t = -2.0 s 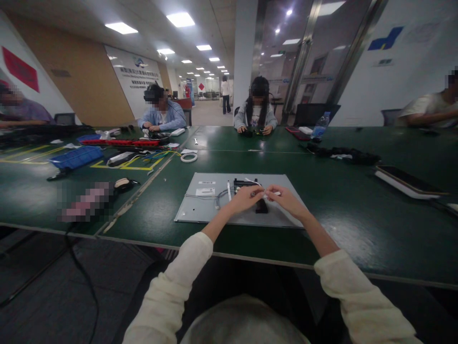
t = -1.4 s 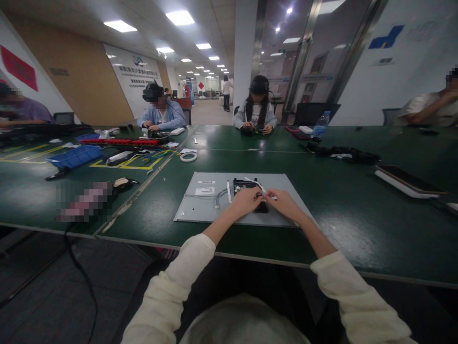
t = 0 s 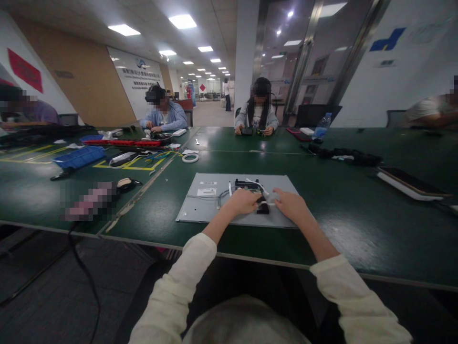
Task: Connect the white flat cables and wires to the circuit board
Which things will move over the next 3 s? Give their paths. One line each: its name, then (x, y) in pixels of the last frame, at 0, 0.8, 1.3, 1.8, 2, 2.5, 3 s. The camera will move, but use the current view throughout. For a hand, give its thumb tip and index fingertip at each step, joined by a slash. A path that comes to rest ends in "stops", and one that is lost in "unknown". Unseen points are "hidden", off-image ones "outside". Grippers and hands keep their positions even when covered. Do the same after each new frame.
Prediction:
grey metal display panel: (244, 200) (243, 200) (253, 195) (289, 186) (308, 190) (338, 190) (340, 192)
green circuit board with black bracket and cables: (251, 194) (249, 193) (255, 186) (290, 180) (309, 184) (346, 193) (349, 193)
left hand: (256, 204)/(257, 199) (240, 183)/(240, 184) (240, 185)/(240, 184) (242, 188)/(241, 189) (242, 188)/(241, 190) (244, 191)/(242, 193) (245, 193)/(243, 195)
right hand: (275, 199)/(274, 192) (253, 230)/(244, 204) (249, 210)/(248, 190) (269, 186)/(277, 177) (285, 185)/(295, 180) (314, 187)/(329, 188) (318, 187)/(332, 188)

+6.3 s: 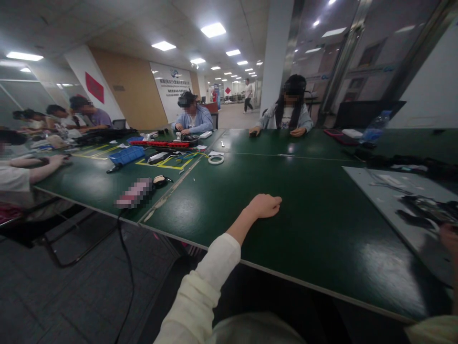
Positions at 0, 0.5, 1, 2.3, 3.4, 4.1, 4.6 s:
left hand: (279, 208)/(276, 210) (280, 208)/(277, 210) (279, 205)/(276, 207) (256, 178)/(258, 179) (266, 186)/(261, 175) (271, 187)/(274, 187) (269, 181)/(271, 181)

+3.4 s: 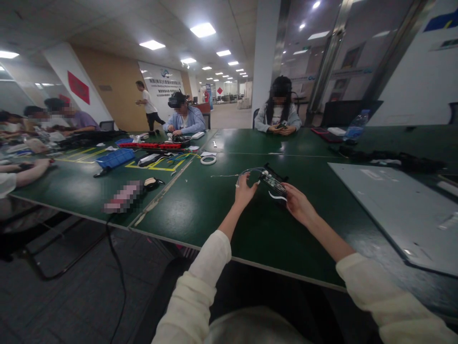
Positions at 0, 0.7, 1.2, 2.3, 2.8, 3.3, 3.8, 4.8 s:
green circuit board with black bracket and cables: (274, 183) (273, 185) (276, 184) (270, 186) (277, 182) (283, 179) (277, 181) (264, 184)
left hand: (256, 184)/(251, 173) (261, 185)/(264, 185) (258, 179)/(260, 179) (249, 178)/(246, 173) (248, 175)/(248, 170) (274, 189)/(276, 195) (273, 190)/(274, 190) (263, 186)/(262, 186)

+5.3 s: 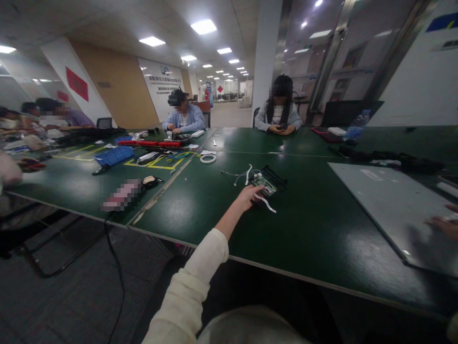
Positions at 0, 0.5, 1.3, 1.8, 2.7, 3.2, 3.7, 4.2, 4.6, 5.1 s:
grey metal display panel: (399, 206) (399, 206) (399, 206) (399, 206) (399, 206) (399, 206) (394, 208) (389, 210) (339, 201) (301, 206)
green circuit board with black bracket and cables: (265, 184) (266, 185) (266, 185) (267, 185) (272, 182) (272, 184) (271, 183) (269, 181) (266, 177) (264, 172)
left hand: (264, 187)/(263, 187) (264, 187)/(264, 187) (262, 181)/(264, 186) (266, 185)/(265, 186) (270, 188)/(269, 185) (272, 191)/(271, 189) (269, 188)/(268, 186) (267, 186)/(266, 183) (265, 182)/(264, 180) (263, 179)/(261, 178)

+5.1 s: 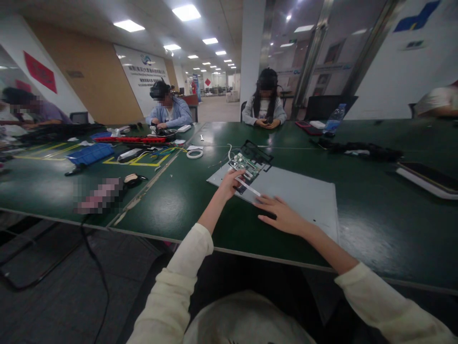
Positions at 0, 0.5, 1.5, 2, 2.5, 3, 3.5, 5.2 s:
grey metal display panel: (281, 196) (264, 202) (258, 195) stops
green circuit board with black bracket and cables: (247, 165) (245, 169) (244, 170) (247, 174) (246, 171) (248, 173) (251, 175) (249, 181)
left hand: (246, 171)/(244, 171) (244, 172)/(242, 172) (244, 173)/(242, 175) (245, 173)/(244, 175) (243, 170)/(244, 172) (246, 172)/(247, 175) (248, 175)/(249, 176) (244, 182)/(243, 181)
right hand: (260, 218)/(253, 205) (269, 236)/(254, 223) (285, 189)/(284, 178) (288, 182)/(290, 176) (284, 179)/(286, 172) (287, 179)/(288, 173) (289, 179)/(289, 173) (257, 187)/(253, 185)

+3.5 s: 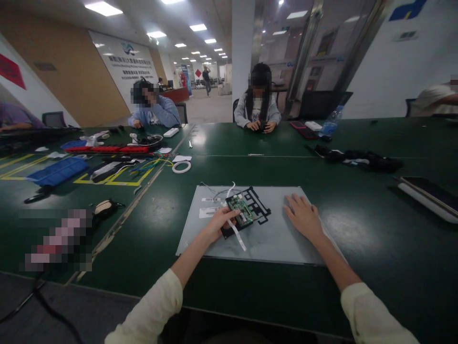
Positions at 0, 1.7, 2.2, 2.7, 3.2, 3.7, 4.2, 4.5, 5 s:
green circuit board with black bracket and cables: (243, 209) (240, 221) (241, 222) (240, 222) (244, 227) (247, 227) (250, 231) (250, 227) (251, 227)
left hand: (240, 211)/(241, 209) (234, 225)/(234, 220) (235, 226)/(234, 223) (236, 232)/(238, 224) (240, 234)/(240, 224) (242, 231)/(237, 212) (244, 238)/(242, 216) (246, 244)/(243, 217) (243, 240)/(247, 234)
right hand: (287, 207)/(287, 197) (250, 228)/(246, 225) (249, 238)/(245, 230) (255, 228)/(252, 223) (270, 208)/(273, 208) (269, 211)/(271, 210) unknown

